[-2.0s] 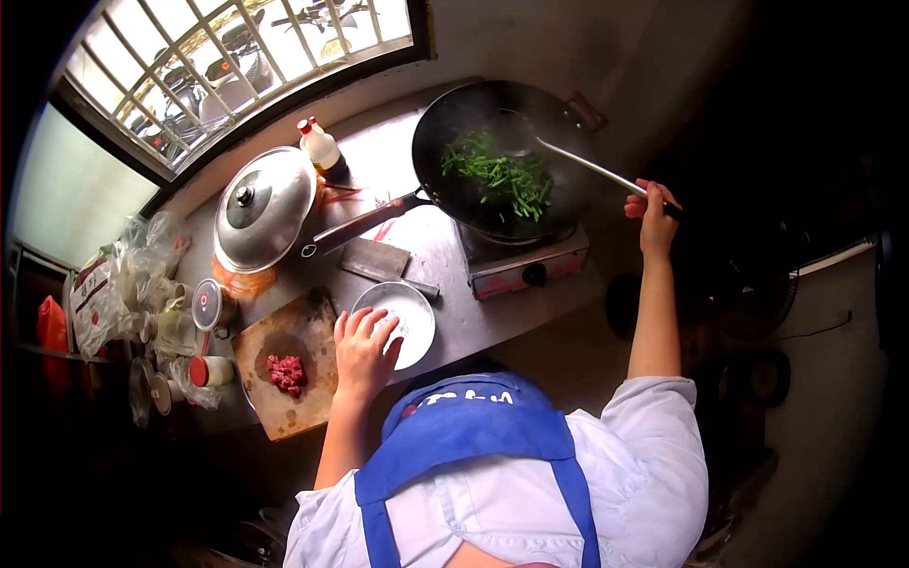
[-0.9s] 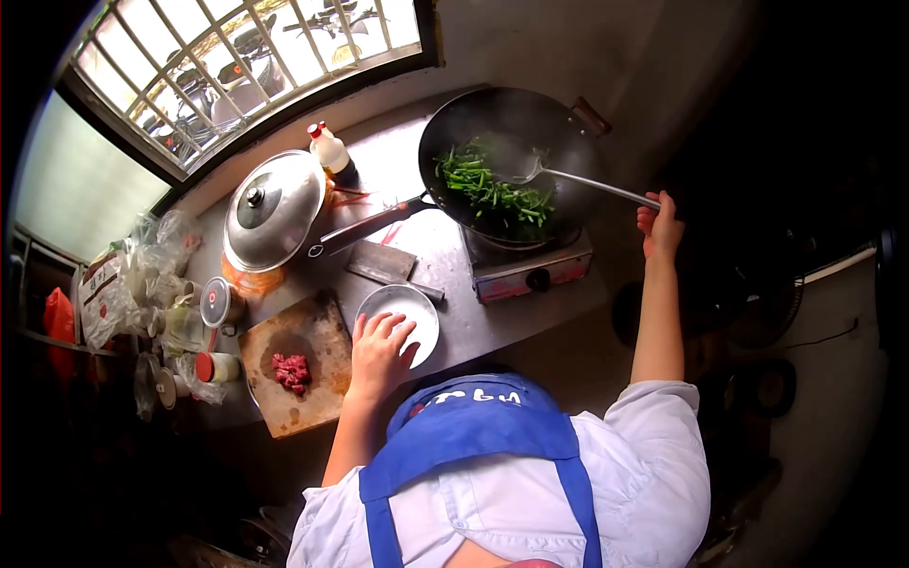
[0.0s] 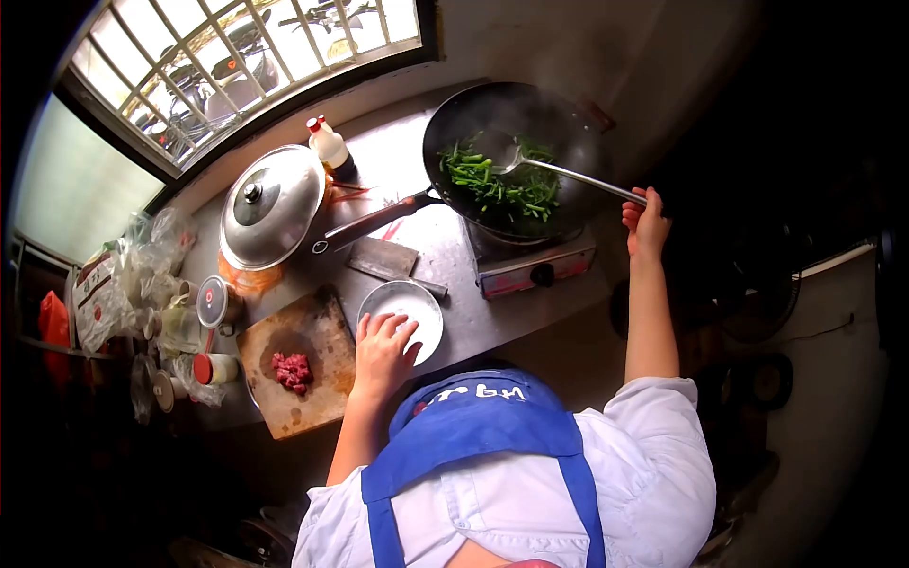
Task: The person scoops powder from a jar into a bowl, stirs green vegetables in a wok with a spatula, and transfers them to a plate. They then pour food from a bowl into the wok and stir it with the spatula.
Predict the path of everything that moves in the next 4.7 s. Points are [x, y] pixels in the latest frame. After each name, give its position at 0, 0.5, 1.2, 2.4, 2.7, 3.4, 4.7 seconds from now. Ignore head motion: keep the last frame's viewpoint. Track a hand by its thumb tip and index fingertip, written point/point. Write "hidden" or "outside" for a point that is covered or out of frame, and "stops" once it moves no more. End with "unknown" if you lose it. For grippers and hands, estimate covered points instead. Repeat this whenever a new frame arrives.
long metal spatula: [562, 170] [569, 170] [601, 161] [605, 192] [534, 229] [560, 198] [574, 164]
left hand: [416, 346]/[416, 326] [414, 345]/[413, 326] [420, 325]/[424, 306] [464, 335]/[481, 326] [509, 321]/[531, 317] [360, 262]/[348, 236] [369, 260]/[362, 219]
right hand: [650, 187]/[634, 189] [658, 195]/[642, 195] [736, 176]/[710, 184] [730, 277]/[705, 267] [554, 311]/[557, 281] [655, 194]/[631, 176] [638, 170]/[640, 170]

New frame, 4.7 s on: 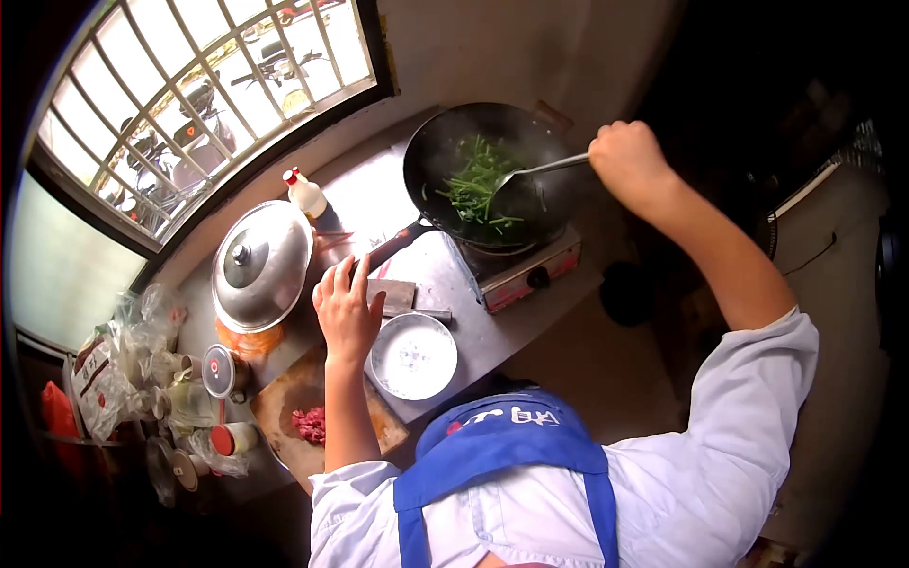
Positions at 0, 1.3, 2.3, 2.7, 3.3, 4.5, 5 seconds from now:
long metal spatula: [551, 166] [506, 130] [571, 154] [558, 140] [513, 165] [596, 220] [517, 184]
chopped green vegetables: [479, 185] [481, 204] [484, 188] [471, 191] [478, 207] [478, 200] [481, 184]
right hand: [609, 159]/[611, 158] [555, 120]/[574, 113] [615, 146]/[634, 155] [619, 133]/[636, 133] [587, 171]/[594, 158] [664, 234]/[663, 226] [573, 177]/[587, 172]

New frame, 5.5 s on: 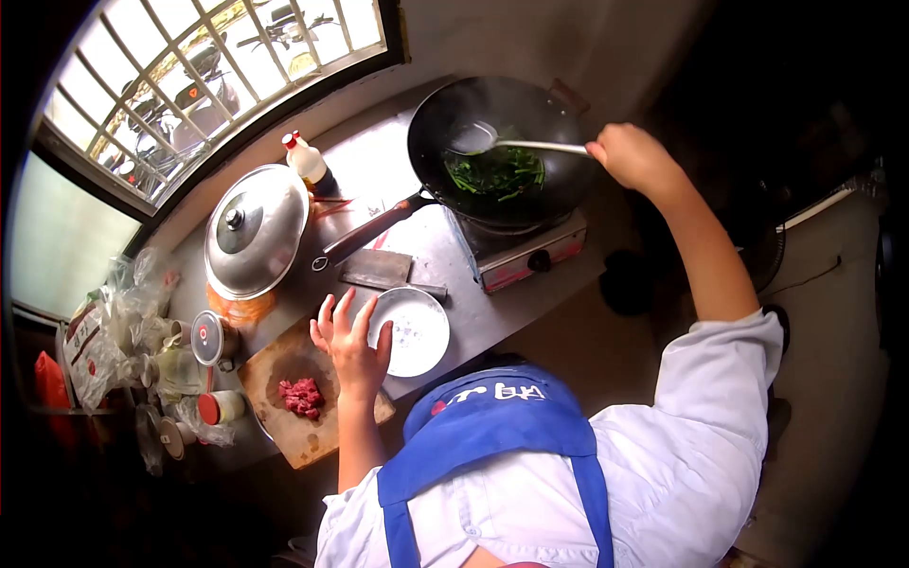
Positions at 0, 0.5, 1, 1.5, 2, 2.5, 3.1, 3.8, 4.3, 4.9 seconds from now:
long metal spatula: [528, 143] [541, 183] [530, 151] [594, 210] [567, 181] [565, 215] [573, 208] [576, 191] [614, 131] [594, 138]
chopped green vegetables: [494, 170] [495, 168] [508, 170] [505, 180] [499, 177] [510, 178] [499, 171] [507, 185] [495, 184] [489, 163]
left hand: [387, 324]/[374, 299] [471, 365]/[473, 342] [478, 357]/[483, 333] [366, 253]/[350, 226] [363, 246]/[352, 226] [373, 241]/[362, 219] stops
right hand: [590, 148]/[607, 156] [597, 211]/[607, 227] [597, 124]/[586, 164] [674, 248]/[669, 267] [630, 202]/[627, 220] [660, 234]/[662, 254] [641, 249]/[647, 258] [637, 213]/[639, 232] outside/[666, 21] [637, 58]/[643, 93]

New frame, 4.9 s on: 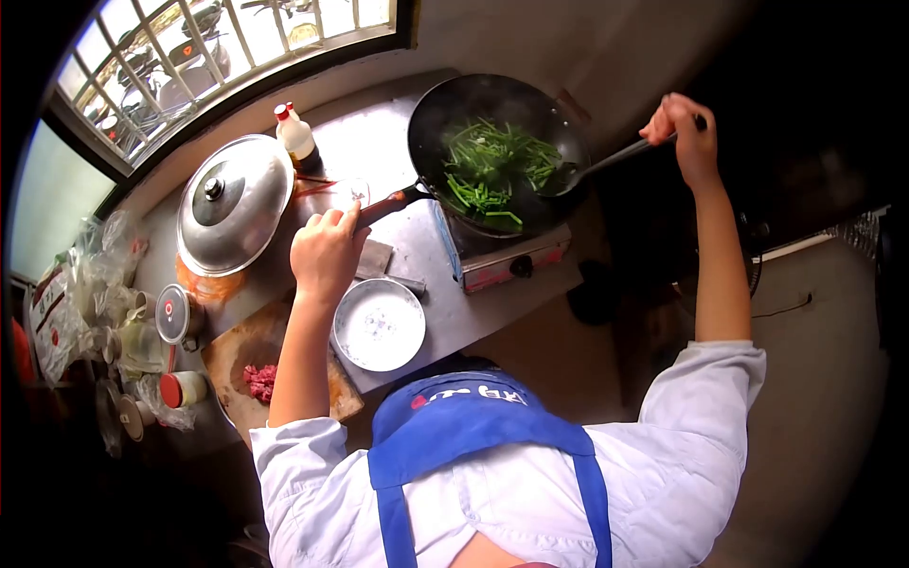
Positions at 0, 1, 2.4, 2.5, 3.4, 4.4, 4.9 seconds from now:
long metal spatula: [608, 160] [502, 207] [545, 117] [546, 119] [537, 179] [532, 207] [532, 207]
chopped green vegetables: [500, 168] [464, 173] [468, 170] [472, 172] [477, 183] stops
left hand: [363, 233]/[354, 204] [366, 232]/[358, 203] [364, 231]/[356, 204] [369, 228]/[357, 204] [362, 307]/[350, 283] [373, 381]/[351, 367] [377, 369]/[353, 360]
right hand: [666, 93]/[664, 126] [534, 245]/[529, 239] [624, 117]/[609, 114] [621, 119]/[604, 116] [573, 245]/[569, 228] [525, 269]/[528, 286] [522, 268]/[540, 266]

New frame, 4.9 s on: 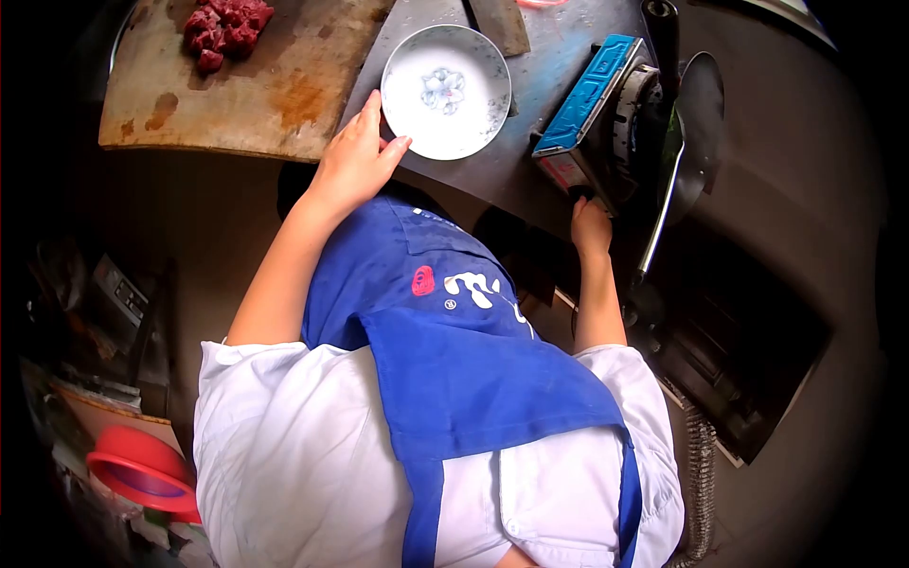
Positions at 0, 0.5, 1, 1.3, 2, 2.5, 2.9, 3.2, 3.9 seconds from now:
long metal spatula: [668, 196] [668, 196] [668, 196] [668, 196] [668, 196] [668, 196] [698, 196] [746, 253] [744, 196]
chopped green vegetables: [672, 138] [672, 138] [672, 138] [672, 138] [672, 138] [672, 138] [672, 138] [718, 170] [704, 178]
white floral plate: [446, 92] [445, 91] [445, 92] [446, 92] [446, 92] [446, 91] [439, 93] [427, 111] [468, 96]
left hand: [409, 138]/[374, 96] [401, 135]/[373, 90] [401, 136]/[369, 92] [399, 130]/[373, 89] [393, 125]/[374, 87] [395, 126]/[374, 90] [385, 117]/[381, 84] [374, 135]/[383, 110] [411, 124]/[412, 90]
right hand: [580, 197]/[587, 211] [574, 202]/[577, 211] [584, 199]/[573, 204] [582, 198]/[572, 206] [579, 197]/[571, 208] [582, 202]/[575, 210] [701, 248]/[676, 239] [756, 320]/[754, 319] [755, 252]/[751, 269]

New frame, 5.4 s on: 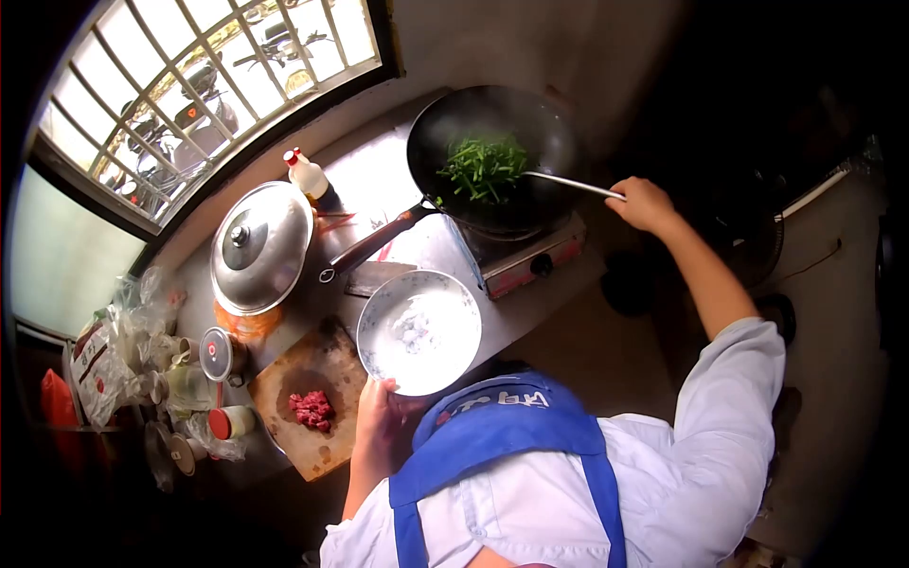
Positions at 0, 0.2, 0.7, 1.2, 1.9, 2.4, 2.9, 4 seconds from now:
long metal spatula: [557, 179] [540, 176] [546, 181] [596, 155] [617, 139] [618, 167] [595, 181] [537, 108]
chopped green vegetables: [483, 166] [474, 157] [475, 145] [513, 111] [505, 159] [517, 180] [498, 192] [414, 249]
white floral plate: [419, 332] [429, 302] [455, 249] [475, 211] [492, 168] [505, 178] [492, 189] [405, 246]
left hand: [389, 378]/[397, 363] [394, 354]/[399, 331] [417, 291]/[425, 273] [438, 233]/[448, 225] [469, 202]/[476, 182] [485, 217]/[489, 199] [452, 215]/[466, 204] [383, 303]/[385, 274]
right hand: [613, 204]/[615, 197] [587, 204]/[588, 202] [594, 217]/[596, 215] [665, 209]/[667, 204] [708, 180]/[713, 166] [720, 229]/[721, 210] [655, 220]/[653, 227] [597, 105]/[602, 100]

